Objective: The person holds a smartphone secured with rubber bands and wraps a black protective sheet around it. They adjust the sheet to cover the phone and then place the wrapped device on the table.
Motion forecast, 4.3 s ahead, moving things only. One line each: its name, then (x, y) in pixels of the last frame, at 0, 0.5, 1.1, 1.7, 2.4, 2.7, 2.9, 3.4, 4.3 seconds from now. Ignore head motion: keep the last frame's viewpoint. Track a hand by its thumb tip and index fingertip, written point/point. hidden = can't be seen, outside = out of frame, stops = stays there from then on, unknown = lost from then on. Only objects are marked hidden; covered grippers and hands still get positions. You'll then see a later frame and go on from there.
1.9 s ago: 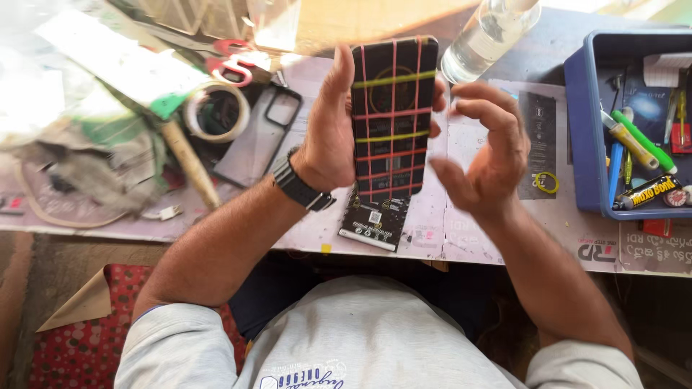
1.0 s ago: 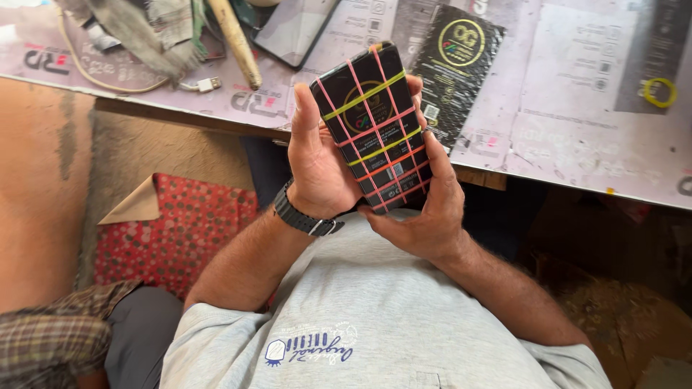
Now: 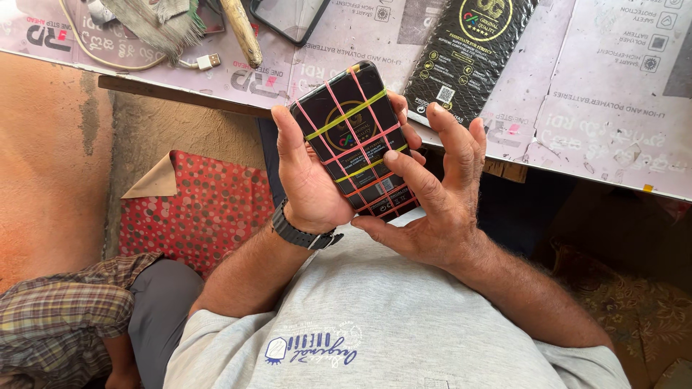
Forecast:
smartphone bound with rubber bands: (359, 143) (360, 137) (357, 129) (381, 136) (423, 125) (503, 79) (624, 64) (611, 57) (636, 64)
black protective sleeve with gold logo: (470, 56) (470, 56) (470, 56) (470, 56) (470, 56) (470, 56) (470, 56) (466, 83) (453, 84)
left hand: (264, 111)/(380, 103) (268, 108)/(379, 91) (264, 93)/(382, 84) (288, 89)/(412, 92) (319, 54)/(413, 42) (432, 43)/outside (465, 91)/(419, 16) (460, 55)/(470, 45) (450, 50)/(497, 1)
right hand: (352, 224)/(389, 157) (368, 210)/(416, 149) (381, 213)/(429, 152) (372, 209)/(442, 134) (413, 188)/(491, 121) (471, 154)/(590, 78) (626, 176)/(573, 92) (666, 137)/(573, 85) (675, 163)/(587, 102)

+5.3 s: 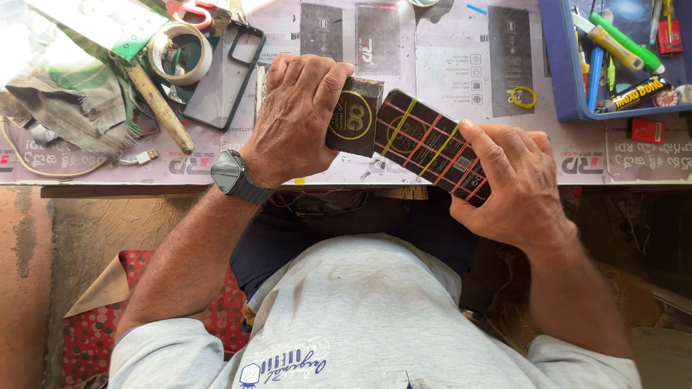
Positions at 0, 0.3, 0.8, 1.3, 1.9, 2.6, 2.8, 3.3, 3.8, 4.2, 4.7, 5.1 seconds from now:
smartphone bound with rubber bands: (435, 147) (435, 156) (422, 153) (396, 124) (380, 120) (379, 127) (383, 133) (383, 133) (392, 132) (384, 138) (378, 144) hidden
black protective sleeve with gold logo: (322, 111) (330, 115) (344, 118) (331, 59) (322, 48) (320, 58) (328, 66) (336, 70) (354, 70) (357, 74) (352, 82) (366, 72)
left hand: (346, 129)/(348, 66) (338, 147)/(362, 77) (350, 153)/(394, 89) (238, 39)/outside (249, 5)/outside (254, 14)/outside (266, 18)/outside (268, 15)/outside (318, 38)/(358, 21) (293, 23)/outside (289, 14)/outside (340, 48)/(374, 12)
right hand: (459, 189)/(467, 124) (462, 196)/(455, 124) (443, 191)/(441, 119) (403, 173)/(422, 88) (415, 155)/(405, 107) (406, 148)/(397, 106) (404, 143)/(397, 103) (395, 147)/(398, 96) (397, 141)/(413, 79) (390, 146)/(398, 109) (383, 149)/(396, 100) (379, 137)/(396, 106)

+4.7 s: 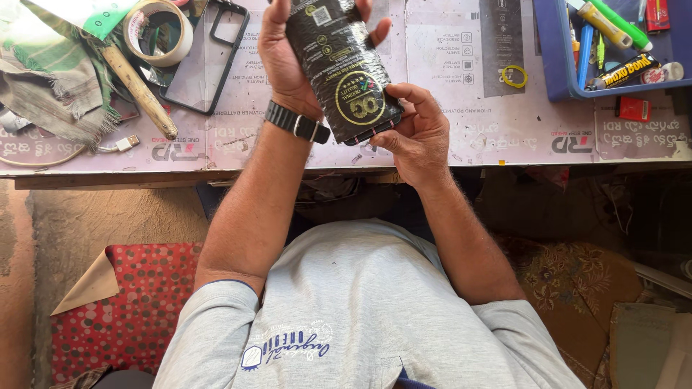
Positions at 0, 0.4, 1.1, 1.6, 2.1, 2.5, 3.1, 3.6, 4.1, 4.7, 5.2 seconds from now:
black protective sleeve with gold logo: (342, 65) (356, 56) (369, 65) (410, 87) (412, 106) (447, 106) (500, 136) (557, 143) (574, 123) (568, 105) (568, 105)
left hand: outside (330, 32)/outside (352, 40)/(349, 29) (367, 51)/(370, 48) (369, 84)/(389, 27) (410, 105)/(409, 85) (397, 100)/(380, 95) (409, 126)/(398, 110) (403, 126)/(394, 111) stops
right hand: (375, 137)/(388, 88) (372, 126)/(388, 94) (414, 96)/(412, 80) (449, 97)/(454, 82) (423, 133)/(445, 121) (511, 107)/(505, 84) (555, 130)/(556, 120) (617, 143)/(612, 142) (634, 115)/(642, 114) (531, 101)/(538, 109) (417, 108)/(432, 112)

